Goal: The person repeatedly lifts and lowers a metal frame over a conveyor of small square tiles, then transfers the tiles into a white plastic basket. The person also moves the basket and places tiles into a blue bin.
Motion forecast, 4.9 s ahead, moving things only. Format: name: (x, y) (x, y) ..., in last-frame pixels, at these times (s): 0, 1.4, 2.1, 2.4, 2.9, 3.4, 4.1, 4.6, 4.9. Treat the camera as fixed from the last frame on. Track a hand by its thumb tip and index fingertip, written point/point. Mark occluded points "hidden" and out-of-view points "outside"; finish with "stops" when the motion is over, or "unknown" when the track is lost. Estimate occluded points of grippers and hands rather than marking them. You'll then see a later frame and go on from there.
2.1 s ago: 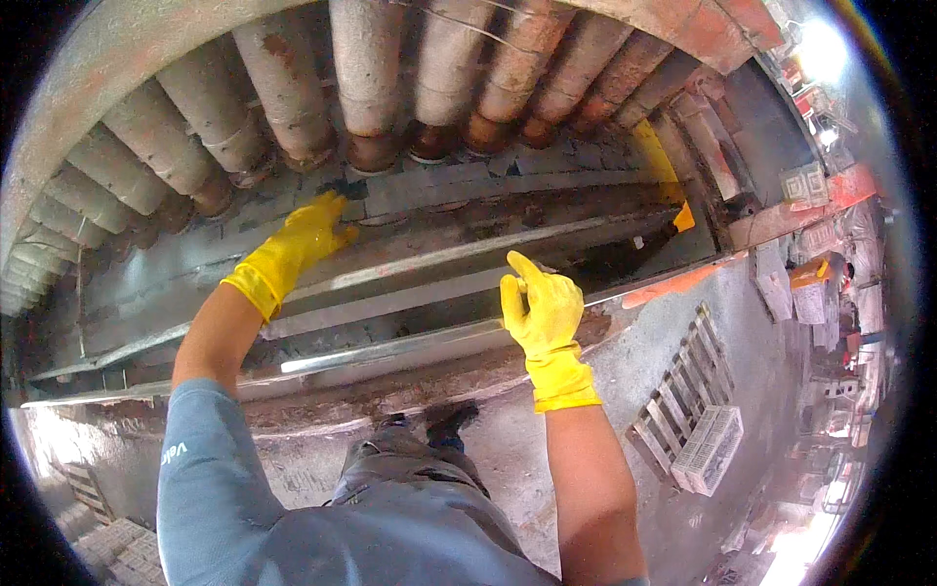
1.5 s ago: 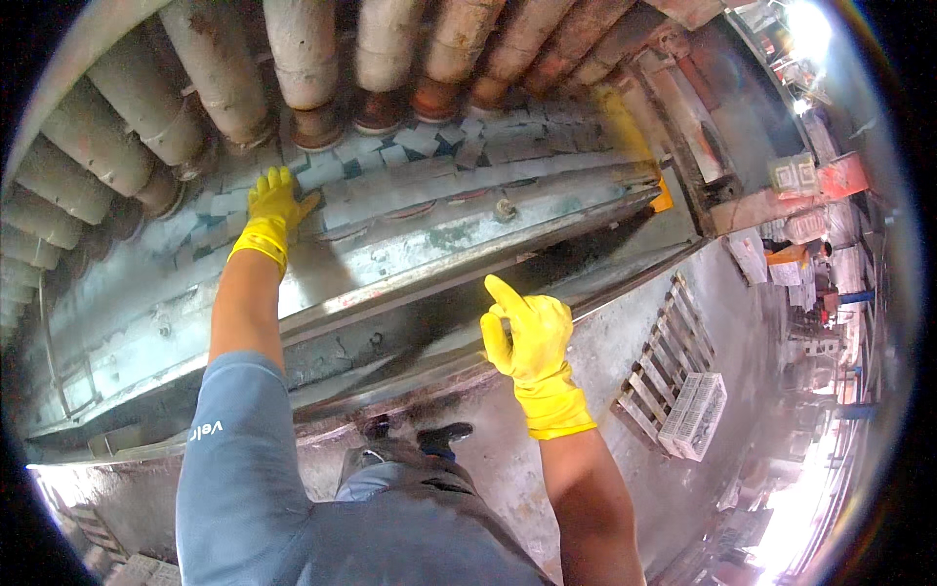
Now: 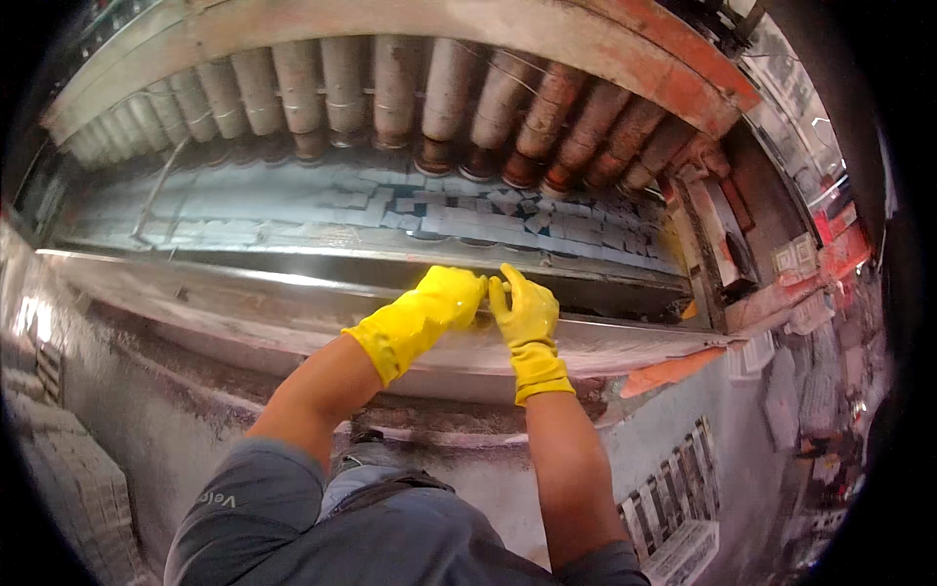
long metal splash guard: (395, 325) (573, 344) (575, 338) (575, 338) (575, 338) (575, 338) hidden hidden hidden
left hand: (482, 319)/(473, 293) (619, 329)/(637, 302) (670, 438)/(667, 423) (640, 437)/(625, 429) (620, 438)/(603, 433) (707, 358)/(697, 349) (711, 290)/(700, 279) (709, 287)/(700, 276) (700, 278)/(691, 276)
right hand: (495, 281)/(506, 267) (543, 576)/(538, 578) (641, 519)/(637, 521) (699, 483)/(695, 484) (721, 451)/(718, 452) (693, 493)/(690, 491) (723, 452)/(716, 457) (747, 412)/(744, 416) (763, 335)/(760, 337)

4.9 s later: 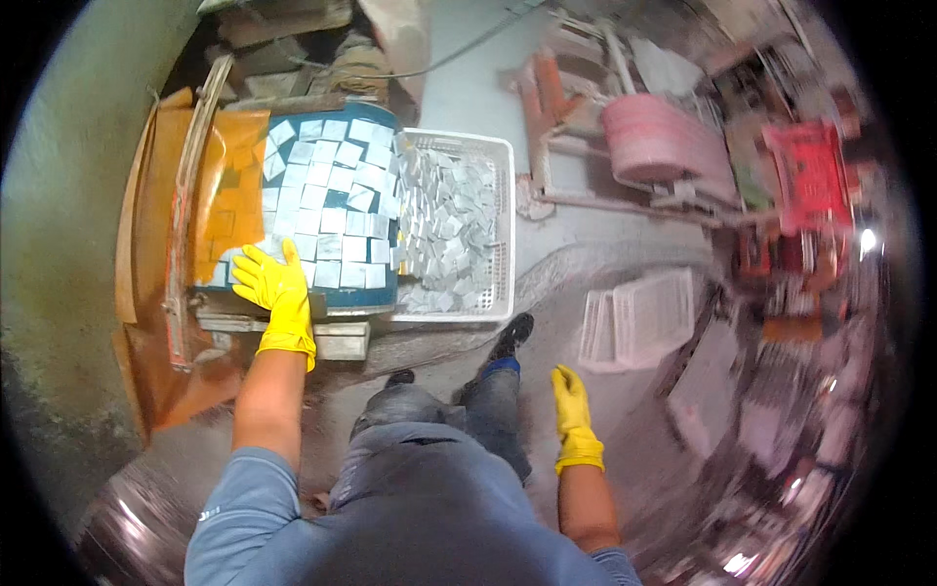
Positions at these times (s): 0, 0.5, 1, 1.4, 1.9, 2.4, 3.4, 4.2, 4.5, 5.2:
orange plastic flap: (231, 188) (231, 188) (231, 188) (231, 188) (231, 188) (231, 188) (231, 188) (169, 228) (173, 203) (164, 202)
left hand: (286, 244)/(242, 250) (291, 257)/(244, 253) (295, 232)/(249, 238) (285, 233)/(241, 241) (256, 232)/(218, 243) (296, 225)/(258, 240) (282, 239)/(247, 254) (292, 226)/(256, 251) (296, 227)/(256, 246) (189, 251)/(175, 265)
right hand: (554, 375)/(558, 369) (331, 160)/(322, 138) (265, 147)/(253, 131) (277, 143)/(266, 125) (268, 170)/(247, 143) (278, 165)/(262, 152) (366, 166)/(346, 152) (170, 183)/(158, 180) (210, 164)/(192, 155) (192, 173)/(171, 156)

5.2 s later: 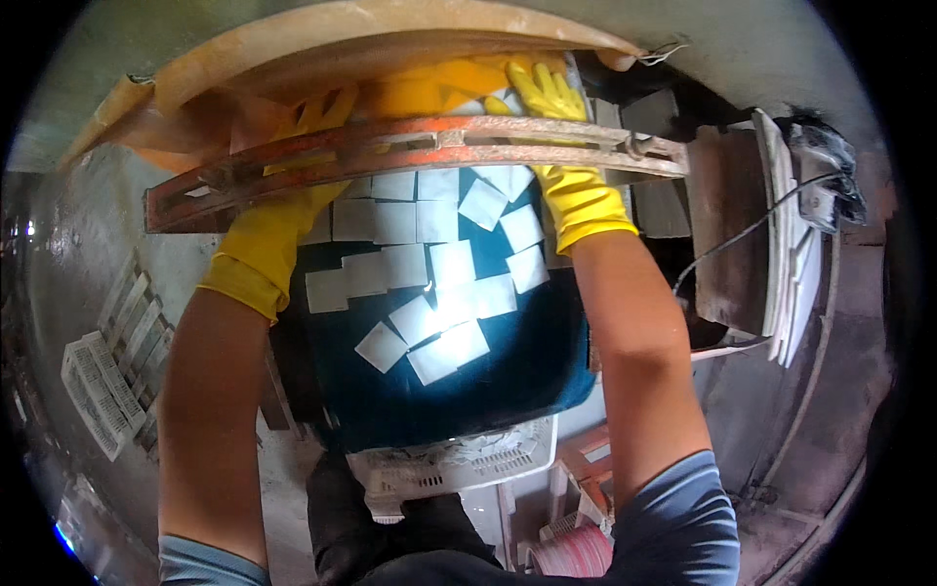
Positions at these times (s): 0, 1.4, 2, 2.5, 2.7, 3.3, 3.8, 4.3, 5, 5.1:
yellow plastic board: hidden hidden (458, 384) (494, 512) (530, 555) (630, 522) outside outside hidden hidden
white plastic basket of tiles: (461, 461) (461, 461) (461, 461) (461, 461) (461, 461) (461, 461) (461, 461) (461, 461) (449, 432) (446, 431)
orange plastic flap: (432, 85) (436, 177) stops
left hand: (358, 133)/(335, 104) (443, 446)/(430, 416) (397, 404)/(380, 383) (398, 504)/(382, 482) (400, 559)/(401, 549) (466, 431)/(489, 401) (316, 490)/(303, 465) (293, 508)/(279, 494) (358, 447)/(341, 441) (357, 447)/(341, 443)
right hand: (488, 112)/(515, 65) (474, 430)/(483, 404) (521, 380)/(528, 358) (574, 491)/(596, 466) (641, 538)/(664, 524) (664, 549)/(670, 540) outside (536, 553)/(525, 550) (558, 371)/(565, 368) (557, 368)/(562, 368)

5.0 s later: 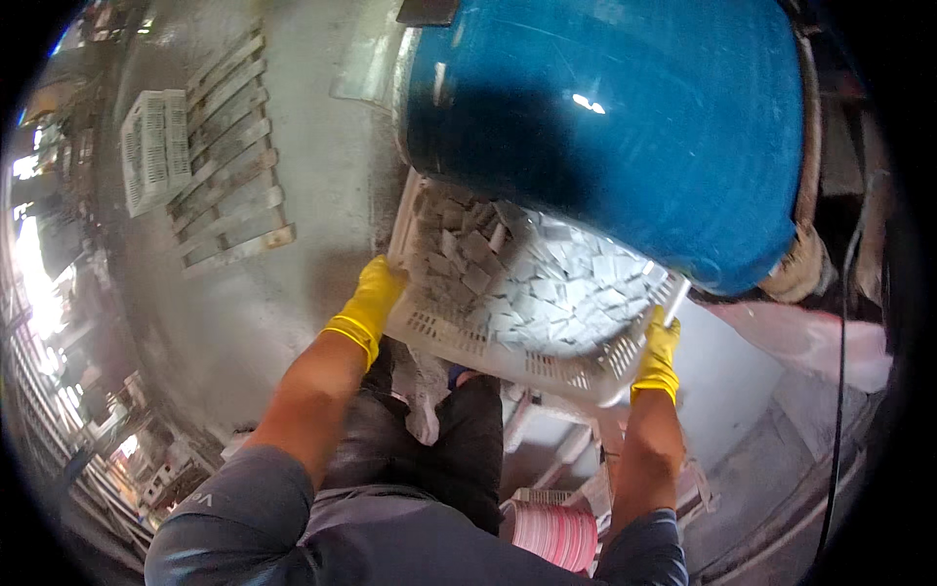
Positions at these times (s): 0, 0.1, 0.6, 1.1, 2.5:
white plastic basket of tiles: (530, 286) (527, 283) (524, 262) (498, 293) (519, 317)
left hand: (403, 269)/(387, 257) (401, 269)/(386, 259) (415, 252)/(404, 248) (378, 290)/(371, 286) (417, 262)/(409, 257)
right hand: (654, 306)/(659, 311) (655, 304)/(656, 308) (664, 311)/(660, 322) (655, 317)/(658, 321) (655, 350)/(663, 336)

